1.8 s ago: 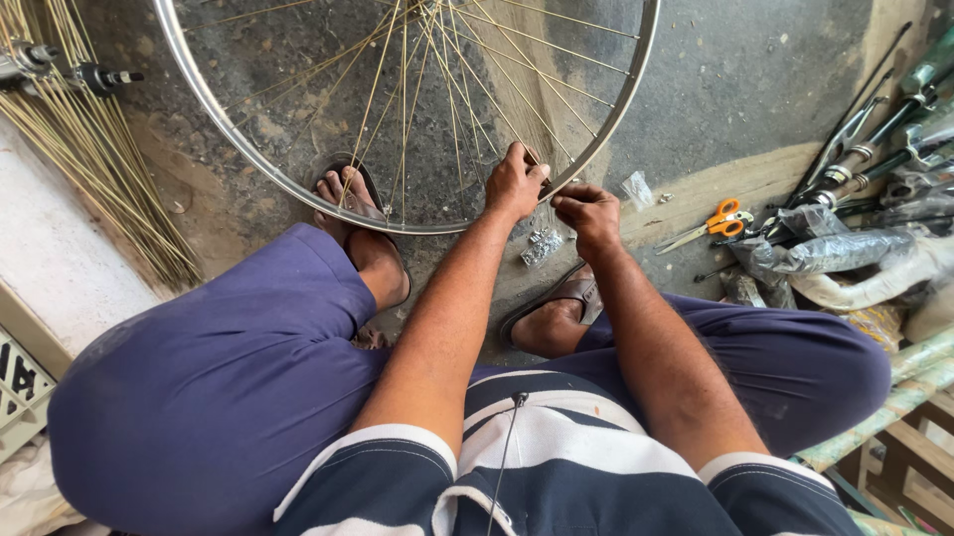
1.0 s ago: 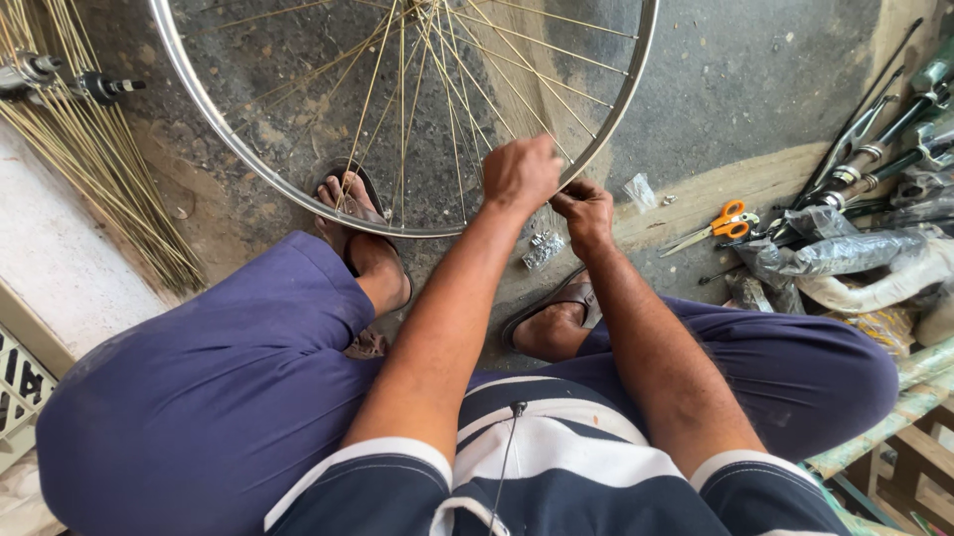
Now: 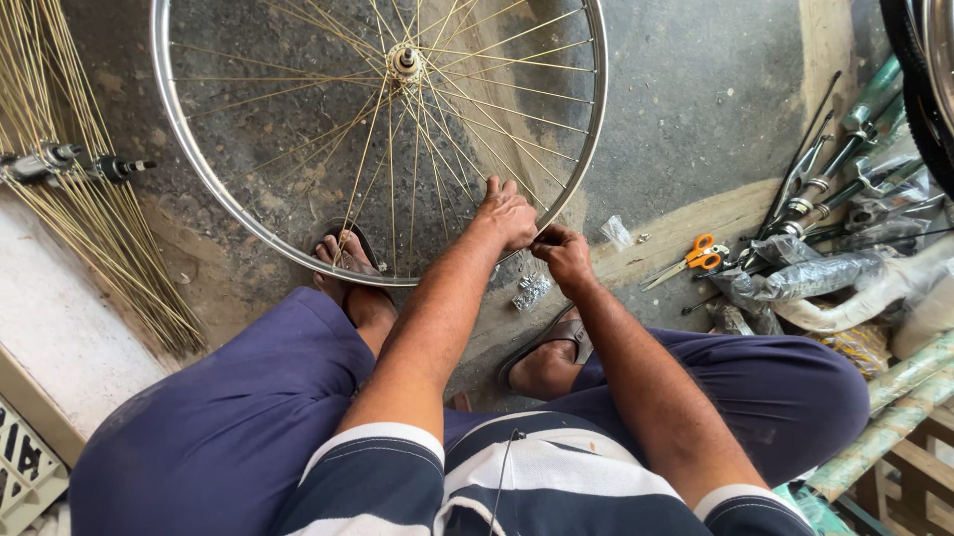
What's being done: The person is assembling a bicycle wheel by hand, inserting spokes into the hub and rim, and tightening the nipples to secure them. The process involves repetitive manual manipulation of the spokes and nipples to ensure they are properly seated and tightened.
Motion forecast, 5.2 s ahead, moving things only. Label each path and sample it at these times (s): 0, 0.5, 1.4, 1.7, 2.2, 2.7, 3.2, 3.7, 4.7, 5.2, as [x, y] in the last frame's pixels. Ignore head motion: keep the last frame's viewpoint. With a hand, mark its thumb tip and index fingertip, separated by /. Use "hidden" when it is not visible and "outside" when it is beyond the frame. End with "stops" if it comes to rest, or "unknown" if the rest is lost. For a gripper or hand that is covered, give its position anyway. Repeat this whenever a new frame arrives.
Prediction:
bicycle wheel with silver rim and brass-colored spokes: [402, 69] [408, 69] [412, 65] [412, 65] [412, 65] [412, 66] [406, 71] [403, 86] [415, 106] [418, 106]
left hand: [521, 230]/[516, 231] [520, 233]/[524, 231] [537, 226]/[527, 228] [530, 227]/[536, 220] [524, 224]/[533, 226] [524, 223]/[529, 226] [496, 210]/[484, 214] [481, 237]/[476, 232] [524, 223]/[511, 219] [523, 231]/[518, 218]
right hand: [533, 246]/[532, 239] [532, 310]/[528, 294] [524, 310]/[514, 307] [524, 308]/[515, 306] [525, 307]/[516, 306] [523, 306]/[513, 304] [519, 302]/[511, 296] [517, 295]/[511, 287] [523, 246]/[547, 244] [526, 245]/[539, 246]

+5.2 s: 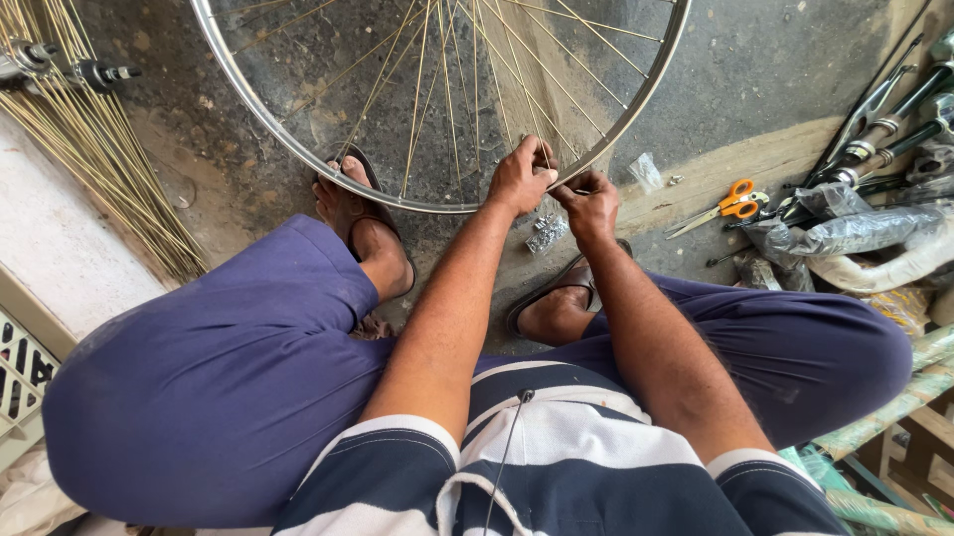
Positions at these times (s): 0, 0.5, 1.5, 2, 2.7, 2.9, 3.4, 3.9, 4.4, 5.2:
bicycle wheel with silver rim and brass-colored spokes: [444, 15] [443, 26] [445, 5] outside outside outside outside outside outside [406, 10]
left hand: [552, 172]/[548, 156] [549, 171]/[536, 157] [545, 180]/[527, 159] [540, 186]/[525, 170] [547, 175]/[531, 153] [553, 177]/[540, 160] [554, 167]/[530, 148] [492, 60]/[450, 34] [463, 34]/[448, 19] [435, 127]/[427, 127]
right hand: [554, 188]/[568, 190] [549, 193]/[557, 187] [540, 230]/[543, 230] [537, 238]/[539, 230] [594, 198]/[592, 201] [625, 168]/[613, 172] [600, 156]/[594, 181] [570, 171]/[569, 180] [578, 168]/[584, 176] [608, 132]/[605, 130]

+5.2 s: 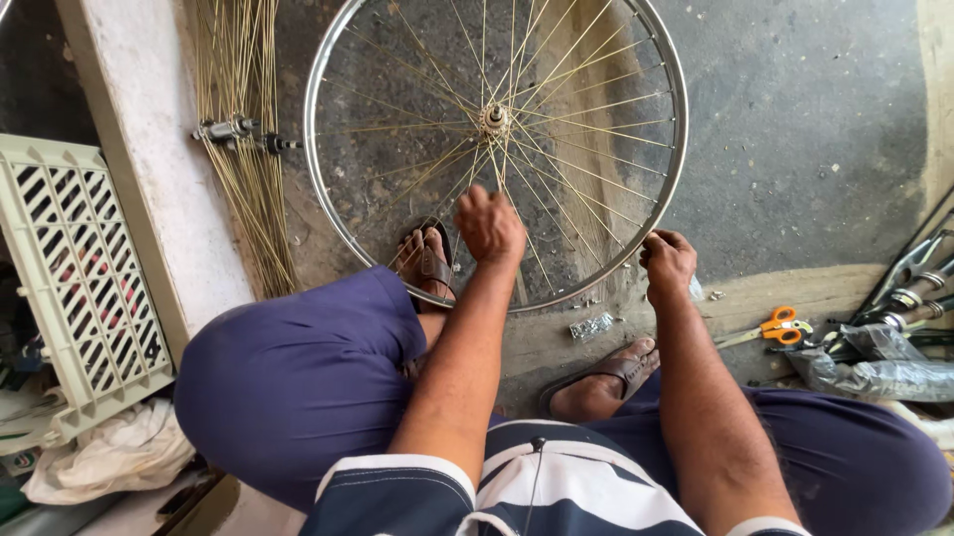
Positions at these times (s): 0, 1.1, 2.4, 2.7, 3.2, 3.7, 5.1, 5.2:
bicycle wheel with silver rim and brass-colored spokes: [495, 122] [503, 112] [500, 112] [502, 105] stops
left hand: [503, 209]/[496, 208] [595, 243]/[582, 238] [586, 255]/[576, 256] [589, 273]/[593, 263] [593, 266]/[586, 268] stops
right hand: [651, 234]/[649, 232] [634, 265]/[628, 255] [598, 273]/[599, 272] [597, 275]/[597, 269] [596, 276]/[597, 274] [601, 284]/[596, 280] [586, 284]/[586, 282] [586, 285]/[586, 281]

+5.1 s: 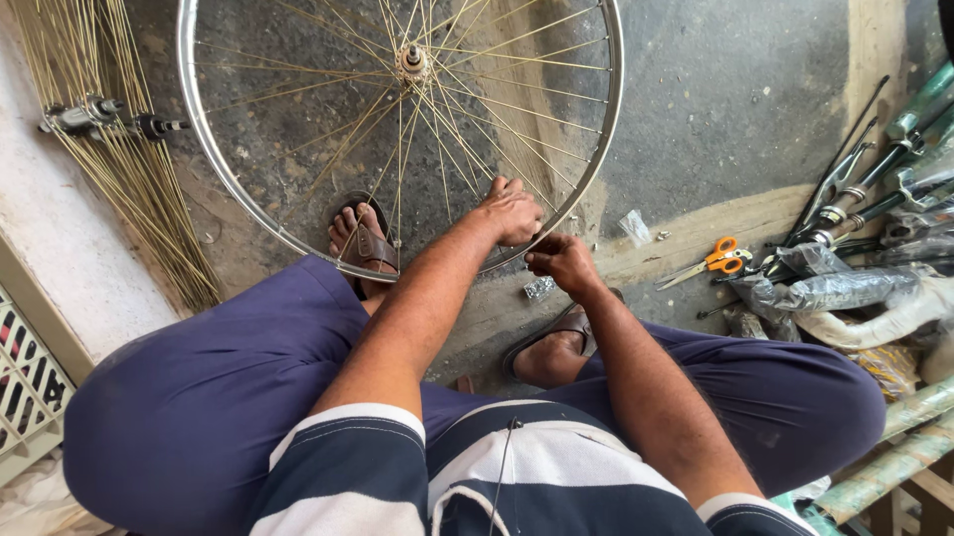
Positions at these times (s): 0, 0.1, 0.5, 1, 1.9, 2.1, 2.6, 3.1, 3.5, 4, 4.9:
bicycle wheel with silver rim and brass-colored spokes: [411, 65] [410, 66] [410, 67] [409, 68] [416, 77] [420, 73] [420, 71] stops
left hand: [535, 230]/[529, 232] [534, 228]/[525, 233] [531, 227]/[524, 231] [481, 212]/[475, 220] [529, 224]/[525, 216] [530, 225]/[525, 217] [536, 228]/[521, 212] [538, 227]/[520, 214] [540, 222]/[526, 207] [540, 230]/[521, 214] [481, 154]/[461, 149]
right hand: [528, 256]/[529, 253] [528, 256]/[528, 252] [527, 253]/[526, 250] [535, 245]/[532, 237] [533, 243]/[535, 239] [535, 243]/[536, 240] [534, 243]/[537, 240] [553, 250]/[546, 243] [577, 236]/[572, 229] [565, 234]/[566, 224] [552, 246]/[555, 239]

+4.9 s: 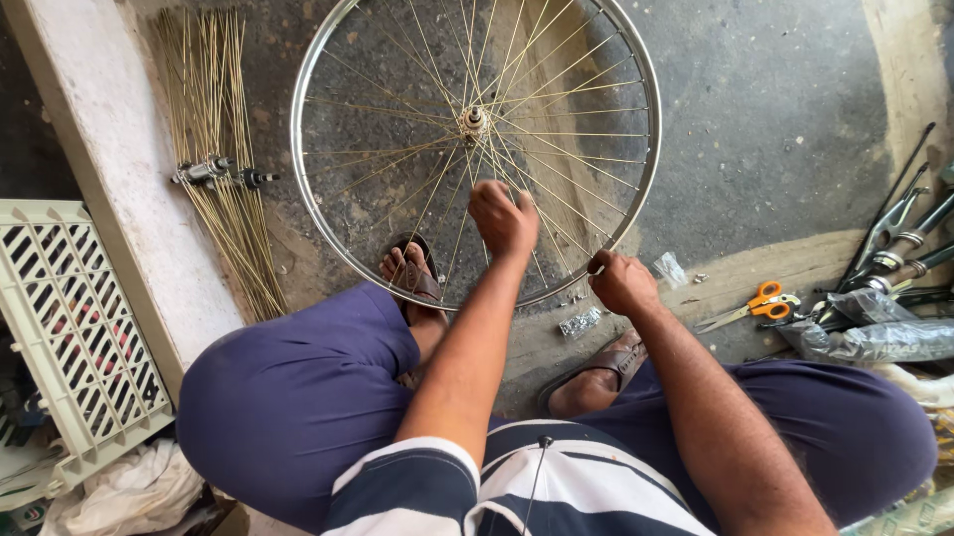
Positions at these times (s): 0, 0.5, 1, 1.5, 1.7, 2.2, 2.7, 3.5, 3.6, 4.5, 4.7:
bicycle wheel with silver rim and brass-colored spokes: [474, 125] [475, 121] [487, 128] [504, 105] [500, 111] [503, 108] [506, 112] stops
left hand: [522, 194]/[503, 190] [501, 173]/[502, 179] [493, 233]/[488, 228] [544, 220]/[526, 211] [543, 218]/[522, 200] [503, 207]/[503, 200] [539, 244]/[524, 234] [579, 258]/[569, 251] [580, 257]/[569, 251] [581, 266]/[576, 251] [583, 266]/[573, 250]
right hand: [591, 277]/[593, 271] [597, 274]/[595, 268] [644, 310]/[639, 305] [584, 272]/[586, 264] [578, 292]/[578, 284] [577, 296]/[577, 288] [581, 293]/[580, 286] [586, 280]/[602, 280] [589, 279]/[605, 280] [584, 278]/[587, 273] [583, 278]/[587, 273]

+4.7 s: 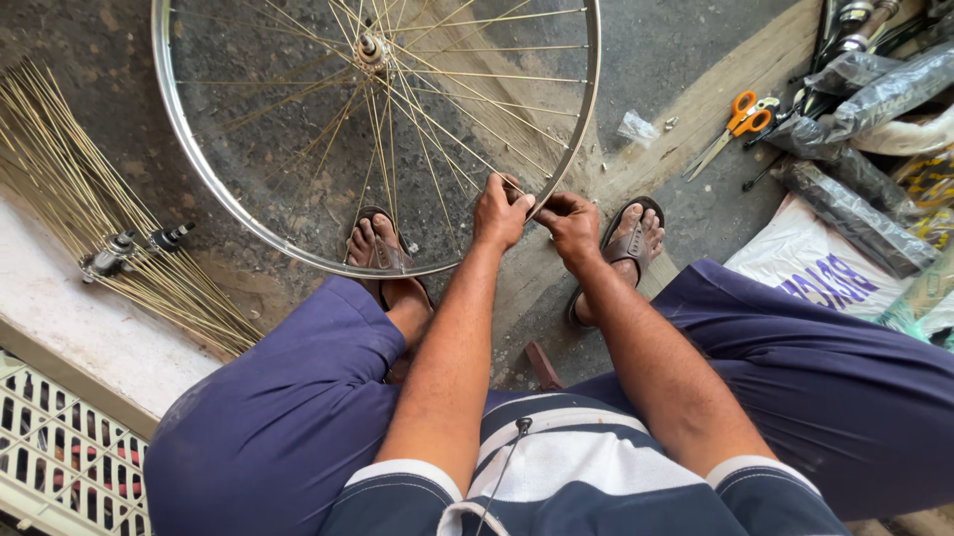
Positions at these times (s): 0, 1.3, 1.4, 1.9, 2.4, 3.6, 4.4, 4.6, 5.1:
bicycle wheel with silver rim and brass-colored spokes: [373, 57] [367, 52] [366, 49] [369, 49] [370, 42] [387, 43] [390, 55] stops
left hand: [529, 197]/[512, 182] [524, 187]/[503, 185] [530, 179]/[516, 170] [528, 199]/[524, 198] [528, 197]/[524, 191] [484, 177]/[470, 177] [520, 187]/[507, 179] stops
right hand: [534, 209]/[536, 202] [606, 192]/[597, 183] [608, 197]/[597, 194] [587, 186]/[581, 189] [568, 207]/[570, 204] [547, 200]/[546, 196] [541, 212]/[539, 205] [536, 212]/[536, 206] [532, 208]/[532, 203]

